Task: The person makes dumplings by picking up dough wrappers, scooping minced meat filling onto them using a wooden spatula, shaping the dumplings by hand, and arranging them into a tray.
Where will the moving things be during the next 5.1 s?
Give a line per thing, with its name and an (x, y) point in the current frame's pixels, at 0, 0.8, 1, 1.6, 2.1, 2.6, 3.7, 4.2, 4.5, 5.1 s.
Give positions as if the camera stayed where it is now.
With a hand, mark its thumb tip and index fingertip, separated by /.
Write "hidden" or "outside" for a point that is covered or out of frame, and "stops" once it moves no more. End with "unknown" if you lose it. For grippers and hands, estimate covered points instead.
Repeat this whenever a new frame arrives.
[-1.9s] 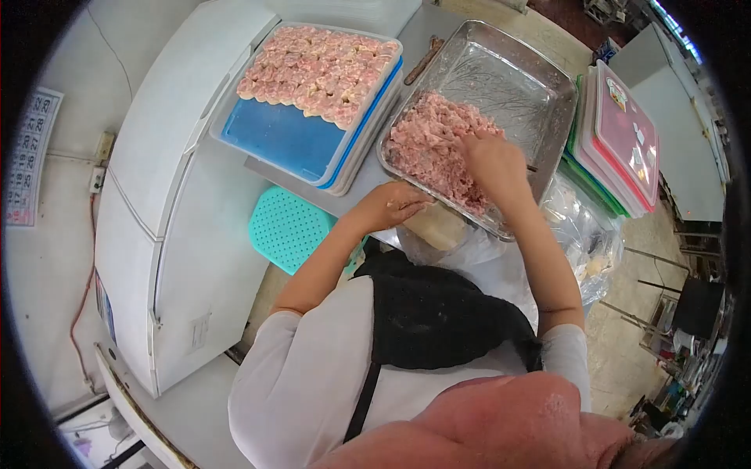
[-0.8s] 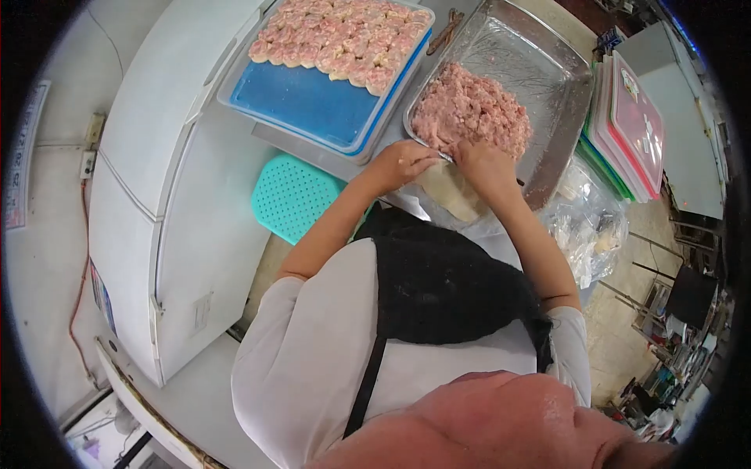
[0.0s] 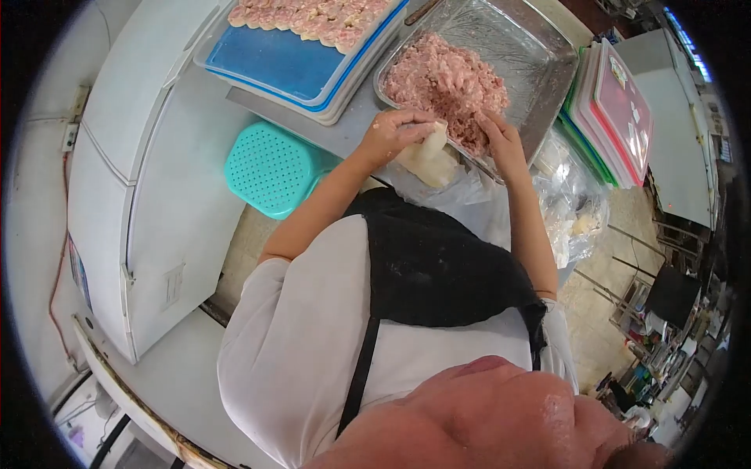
wooden spatula: (479, 117) (488, 95) (470, 84) (474, 93) (517, 137) (508, 109) (394, 85) (463, 154) (474, 176) (483, 145)
dough wrapper / meat dumpling: (434, 140) (429, 75) (437, 64) (429, 66) (460, 86) (437, 80) (359, 57) (284, 38) (326, 58) (335, 58)
left hand: (429, 130)/(431, 125) (411, 55)/(426, 56) (415, 24)/(446, 31) (406, 24)/(447, 42) (482, 116)/(485, 78) (450, 105)/(443, 73) (363, 84)/(367, 58) (277, 58)/(286, 22) (317, 67)/(326, 22) (317, 44)/(330, 11)
right hand: (481, 115)/(473, 118) (482, 108)/(477, 113) (472, 98)/(476, 87) (492, 127)/(495, 114) (528, 147)/(517, 143) (518, 129)/(517, 111) (418, 114)/(422, 91) (456, 174)/(454, 164) (463, 202)/(461, 190) (486, 170)/(477, 170)

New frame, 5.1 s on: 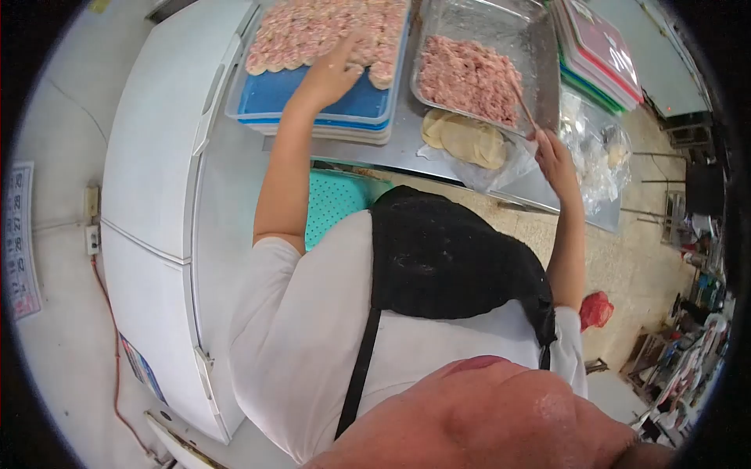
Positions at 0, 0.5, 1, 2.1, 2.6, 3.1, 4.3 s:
wooden spatula: (528, 115) (534, 132) (544, 115) (495, 43) (487, 71) (487, 95) (534, 75)
dough wrapper / meat dumpling: hidden hidden hidden hidden (474, 134) (469, 127) (501, 69)
left hand: (359, 67)/(361, 34) (504, 158)/(508, 151) (497, 157)/(498, 150) (471, 155)/(478, 146) (470, 131)/(469, 128) (467, 126)/(461, 120) (498, 65)/(502, 57)
right hand: (540, 134)/(530, 138) (537, 135)/(539, 135) (549, 113)/(554, 117) (507, 51)/(509, 51) (470, 73)/(472, 73) (493, 94)/(493, 101) (545, 77)/(528, 83)

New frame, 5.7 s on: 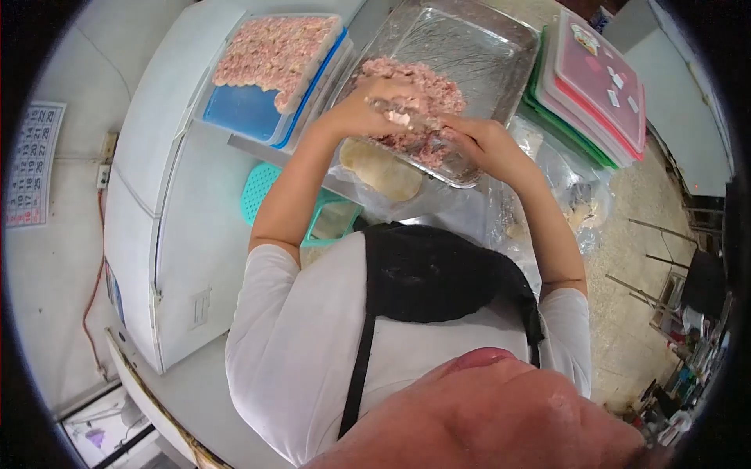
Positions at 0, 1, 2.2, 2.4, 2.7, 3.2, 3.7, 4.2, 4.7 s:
wooden spatula: (425, 122) (348, 122) (404, 135) (382, 121) (400, 127) (408, 142) (375, 141) (383, 122) (403, 99)
dough wrapper / meat dumpling: (397, 114) (337, 102) (279, 98) (272, 100) stops
dough wrapper / meat dumpling: hidden hidden hidden hidden hidden hidden (372, 163) (357, 157) (368, 96)
left hand: (410, 128)/(417, 103) (341, 126)/(341, 101) (276, 102)/(267, 66) (270, 106)/(264, 68) (328, 167)/(333, 152) (373, 174)/(376, 165) (361, 171)/(368, 161) (350, 155)/(362, 151) (359, 94)/(371, 82)
right hand: (450, 136)/(443, 120) (374, 142)/(378, 122) (406, 164)/(409, 167) (395, 127)/(411, 131) (393, 126)/(407, 132) (402, 139)/(416, 142) (372, 130)/(386, 134) (385, 122)/(393, 134) (410, 101)/(398, 109)

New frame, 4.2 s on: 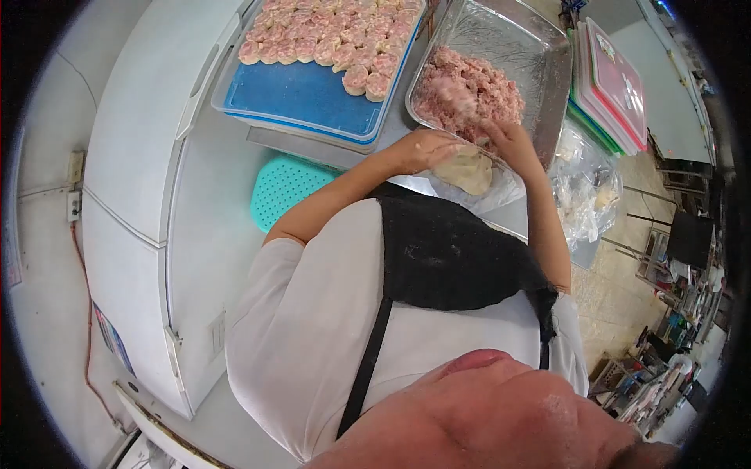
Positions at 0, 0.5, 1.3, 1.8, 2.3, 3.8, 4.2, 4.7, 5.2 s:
wooden spatula: (478, 120) (533, 111) (508, 106) (503, 100) (547, 133) (537, 134) (420, 126) (401, 106) (508, 171)
dough wrapper / meat dumpling: (460, 156) (497, 100) (483, 80) (467, 83) (520, 117) (425, 104) (369, 102) (304, 84) (331, 79)
left hand: (456, 154)/(460, 149) (494, 97)/(494, 84) (443, 47)/(480, 52) (432, 45)/(474, 51) (533, 139)/(544, 101) (448, 133)/(459, 89) (384, 126)/(387, 89) (322, 117)/(322, 73) (335, 90)/(331, 44)
right hand: (485, 122)/(484, 132) (546, 117)/(523, 117) (523, 127)/(520, 115) (535, 126)/(531, 110) (573, 158)/(561, 141) (547, 151)/(541, 138) (453, 154)/(455, 130) (428, 133)/(433, 114) (508, 199)/(504, 185)

